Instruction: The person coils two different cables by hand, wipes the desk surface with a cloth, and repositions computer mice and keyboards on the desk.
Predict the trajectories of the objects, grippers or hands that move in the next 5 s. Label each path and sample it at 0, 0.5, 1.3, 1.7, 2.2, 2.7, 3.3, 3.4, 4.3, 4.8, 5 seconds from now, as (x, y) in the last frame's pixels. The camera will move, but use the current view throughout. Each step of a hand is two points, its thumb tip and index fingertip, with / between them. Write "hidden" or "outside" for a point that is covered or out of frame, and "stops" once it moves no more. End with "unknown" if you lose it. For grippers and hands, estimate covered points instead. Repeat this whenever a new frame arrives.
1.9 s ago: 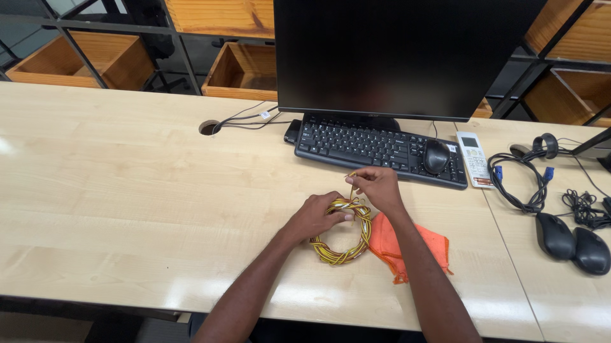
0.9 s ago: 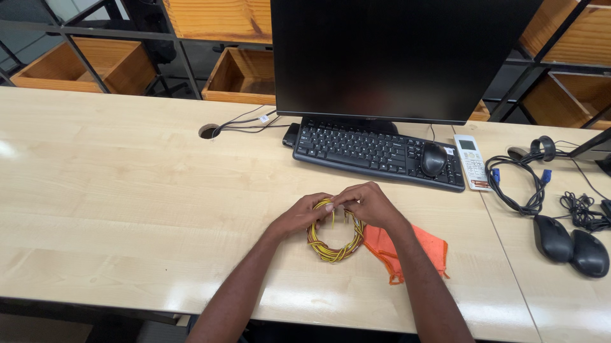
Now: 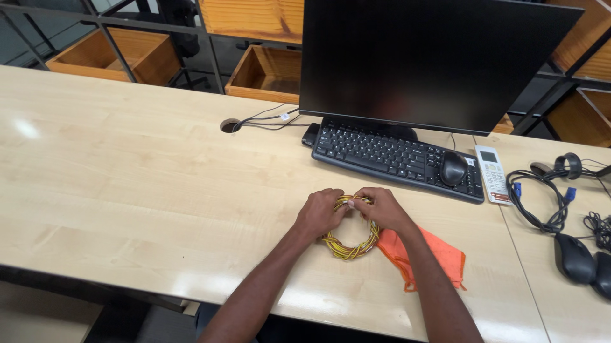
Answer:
yellow and brown wire coil: (350, 228) (346, 223) (339, 219) (341, 220) (340, 218) (341, 221) (341, 224) (341, 226) (342, 223) (348, 216) (344, 213)
left hand: (348, 206)/(342, 200) (349, 202)/(349, 201) (347, 193)/(343, 189) (348, 193)/(346, 188) (347, 193)/(345, 187) (347, 198)/(348, 189) (343, 189)/(347, 197) (344, 192)/(348, 197) (344, 196)/(344, 190) (342, 197)/(343, 180) (335, 191)/(333, 176)
right hand: (349, 203)/(353, 207) (349, 198)/(349, 195) (348, 200)/(347, 192) (353, 194)/(351, 183) (355, 190)/(351, 190) (349, 198)/(350, 190) (346, 203)/(349, 193) (346, 203)/(348, 192) (348, 202)/(348, 199) (356, 195)/(361, 182) (366, 190)/(369, 182)

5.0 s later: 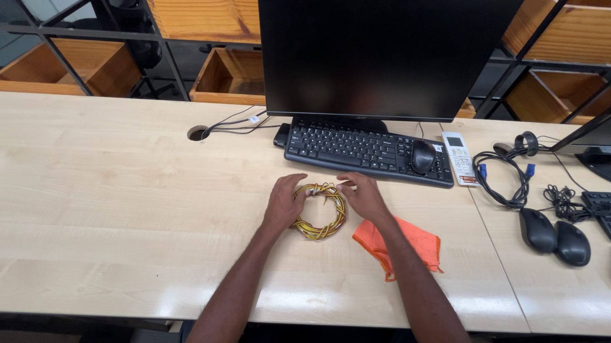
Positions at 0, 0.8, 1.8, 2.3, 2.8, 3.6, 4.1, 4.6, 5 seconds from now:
yellow and brown wire coil: (318, 212) (322, 194) (312, 189) (305, 192) (274, 182) (260, 174) stops
orange cloth: (400, 247) (400, 247) (400, 247) (400, 247) (400, 247) (400, 247) (392, 245) (292, 268) (378, 234)
left hand: (306, 190)/(303, 176) (305, 189)/(300, 180) (297, 189)/(292, 177) (291, 190)/(281, 185) (269, 181)/(255, 162) (288, 187)/(275, 162) (308, 195)/(302, 176) (303, 187)/(299, 178) (310, 203)/(305, 193)
right hand: (337, 186)/(339, 178) (341, 189)/(345, 185) (337, 191)/(334, 179) (330, 196)/(330, 187) (302, 213)/(298, 190) (320, 208)/(319, 198) (372, 258)/(367, 229) (259, 285)/(254, 260) (355, 239)/(355, 216)

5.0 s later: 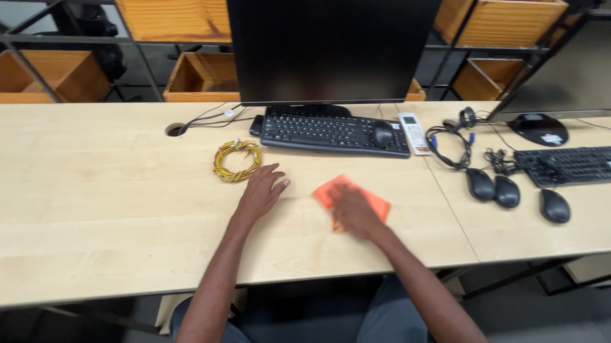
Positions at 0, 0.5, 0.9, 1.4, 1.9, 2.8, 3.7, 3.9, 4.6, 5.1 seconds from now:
orange cloth: (350, 203) (330, 246) stops
black VGA cable with blue plugs: (450, 148) (450, 148) (454, 147) (445, 128) (313, 146) (298, 167) (258, 157) (261, 151) (276, 140) (284, 140)
left hand: (288, 182)/(283, 175) (327, 191)/(327, 181) (313, 177)/(314, 170) (308, 175)/(308, 168) (286, 159)/(285, 150) (278, 157)/(271, 148) (212, 161)/(244, 157) (219, 160)/(242, 158) (250, 155)/(253, 153) (274, 157)/(273, 142)
right hand: (331, 210)/(330, 192) (352, 199)/(349, 191) (438, 165)/(445, 156) (437, 148)/(440, 145) (340, 174)/(332, 169) (325, 178)/(321, 177) (280, 181)/(278, 175) (285, 177)/(282, 170) (298, 165)/(295, 158) (314, 153)/(311, 150)

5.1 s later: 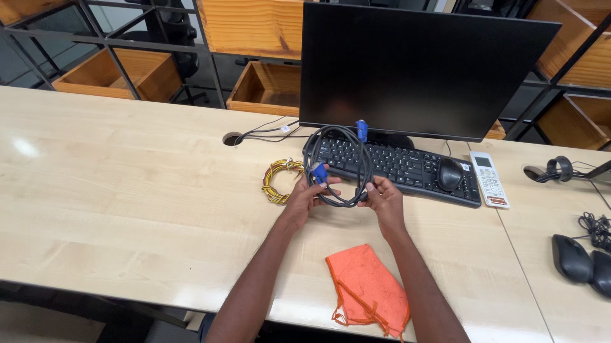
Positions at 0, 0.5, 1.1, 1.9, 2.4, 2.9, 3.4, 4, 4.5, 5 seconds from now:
black VGA cable with blue plugs: (338, 166) (332, 162) (327, 168) (331, 157) (340, 158) (338, 169) (336, 182) (343, 185) (340, 186) (348, 201)
left hand: (324, 182)/(326, 165) (322, 183)/(315, 158) (327, 183)/(324, 173) (321, 181)/(313, 159) (331, 184)/(303, 155) (342, 198)/(344, 186) (316, 177)/(324, 171) (329, 187)/(334, 183) (327, 184)/(330, 174) (307, 172)/(316, 166)
right hand: (368, 184)/(364, 179) (351, 200)/(347, 188) (353, 199)/(351, 190) (350, 199)/(356, 190) (365, 186)/(361, 183) (352, 197)/(353, 188) (332, 215)/(330, 211) (344, 200)/(346, 191) (338, 211)/(337, 197) (384, 178)/(375, 158)

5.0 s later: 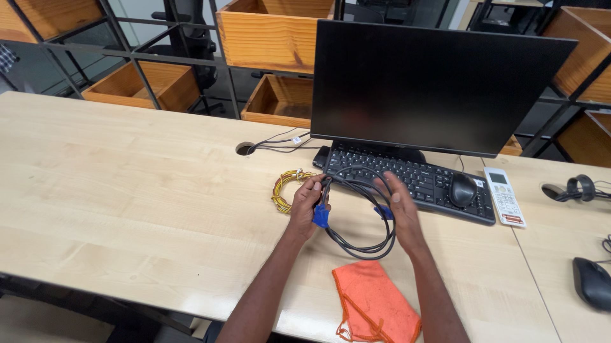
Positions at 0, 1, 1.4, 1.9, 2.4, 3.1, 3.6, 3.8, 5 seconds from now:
black VGA cable with blue plugs: (358, 212) (358, 233) (366, 225) (364, 232) (369, 231) (368, 223) (361, 236) (361, 238) (375, 247)
left hand: (318, 182)/(327, 177) (345, 204)/(345, 198) (342, 200)/(328, 203) (345, 208)/(339, 207) (338, 215)/(335, 215) (345, 206)/(337, 202) (338, 205)/(332, 206) (346, 214)/(344, 202) (348, 208)/(343, 197)
right hand: (395, 190)/(386, 170) (375, 204)/(374, 193) (412, 188)/(404, 193) (407, 196)/(399, 192) (422, 188)/(421, 183) (421, 193)/(420, 185) (375, 201)/(377, 185) (372, 203)/(373, 196) (372, 199)/(376, 201)

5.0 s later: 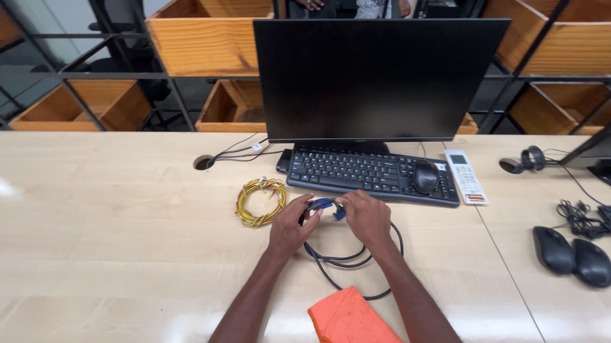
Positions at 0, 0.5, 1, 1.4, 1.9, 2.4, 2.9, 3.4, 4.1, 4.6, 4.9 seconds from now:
black VGA cable with blue plugs: (348, 248) (342, 243) (327, 231) (323, 218) (339, 224) (338, 226) (338, 227) (338, 224) (347, 228) (345, 219) (345, 219)
left hand: (317, 212)/(310, 201) (303, 206)/(301, 197) (279, 199)/(289, 204) (267, 193)/(271, 201) (282, 197)/(287, 205) (286, 197)/(285, 191) (293, 196)/(292, 191) (273, 188)/(281, 187) (294, 193)/(302, 206) (288, 189)/(297, 190) (291, 190)/(300, 191)
right hand: (339, 199)/(345, 200) (392, 173)/(389, 176) (429, 170)/(429, 169) (411, 190)/(413, 185) (368, 184)/(360, 180) (347, 200)/(339, 190) (347, 195)/(340, 195) (350, 192)/(342, 194) (344, 199)/(342, 185) (357, 184)/(349, 196) (355, 186)/(356, 202)

